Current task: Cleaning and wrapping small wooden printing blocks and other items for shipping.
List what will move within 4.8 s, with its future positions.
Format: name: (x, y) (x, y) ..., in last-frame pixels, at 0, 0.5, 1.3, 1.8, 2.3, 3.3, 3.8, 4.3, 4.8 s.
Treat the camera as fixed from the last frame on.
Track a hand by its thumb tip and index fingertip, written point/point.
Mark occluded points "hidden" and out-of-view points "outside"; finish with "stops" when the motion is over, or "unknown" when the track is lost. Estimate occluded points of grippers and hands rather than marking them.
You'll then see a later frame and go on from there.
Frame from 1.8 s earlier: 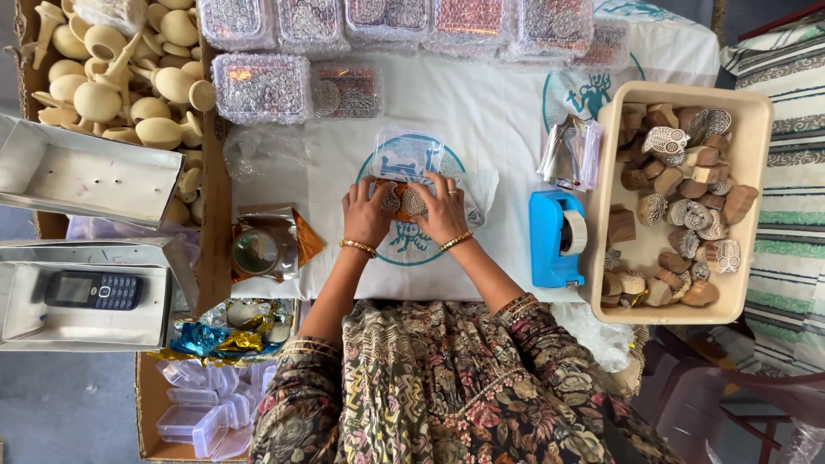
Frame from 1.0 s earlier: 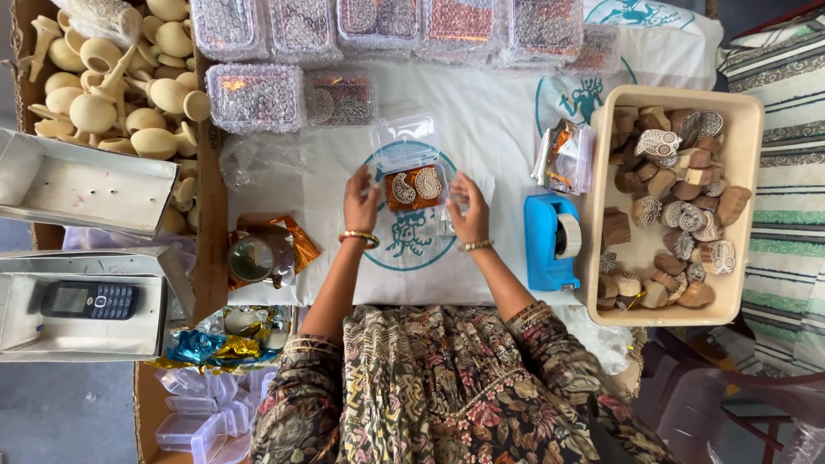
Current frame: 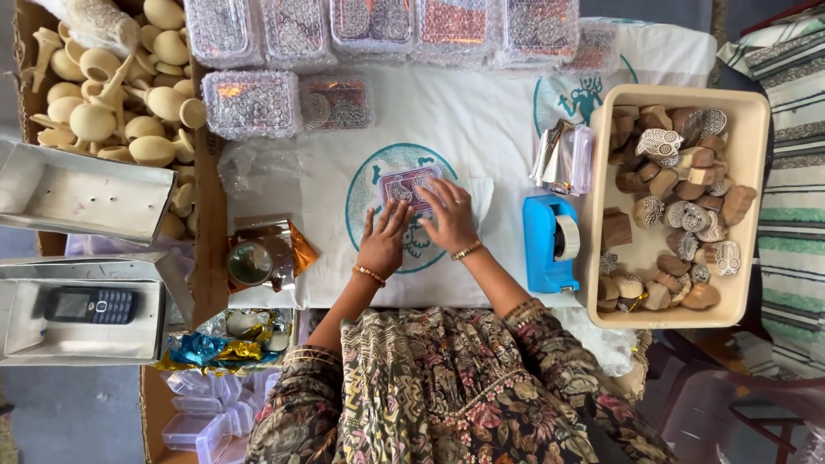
small clear plastic box with printing blocks: (410, 192) (405, 188) (491, 147) (495, 152) (495, 152) (495, 152) (495, 152) (498, 149) (402, 221)
clear bubble wrap sheet: (262, 170) (262, 170) (265, 168) (371, 202) (394, 210) (389, 201) (402, 200) stops
left hand: (402, 239)/(409, 205) (298, 192)/(298, 177) (317, 174)/(333, 168) (383, 221)/(395, 194) (355, 234)/(368, 212) (387, 222)/(397, 209) (402, 238)/(402, 178) (402, 242)/(402, 180) (390, 215)/(381, 171)
right hand: (422, 217)/(420, 186) (403, 216)/(389, 179) (469, 178)/(479, 133) (422, 207)/(416, 199) (445, 224)/(436, 225) (406, 231)/(394, 196) (462, 186)/(455, 163) (485, 179)/(496, 121) (407, 251)/(395, 198)

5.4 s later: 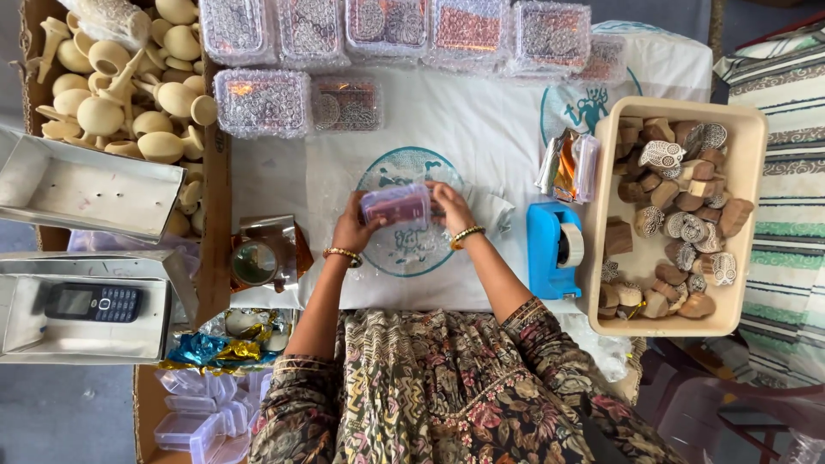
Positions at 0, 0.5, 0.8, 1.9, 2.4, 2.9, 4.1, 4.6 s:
clear bubble wrap sheet: (410, 215) (410, 215) (410, 215) (409, 208) (413, 200) (413, 197) (404, 202) (403, 204)
left hand: (386, 222)/(371, 197) (385, 210)/(369, 187) (385, 211)/(373, 188) (369, 249)/(384, 228) (378, 221)/(373, 217) (382, 222)/(384, 221) (405, 224)/(406, 204) (402, 226)/(402, 196)
right hand: (431, 191)/(421, 186) (438, 200)/(434, 192) (444, 196)/(436, 193) (417, 245)/(410, 236) (420, 223)/(425, 223) (418, 222)/(426, 220) (416, 212)/(427, 169) (414, 213)/(418, 201)

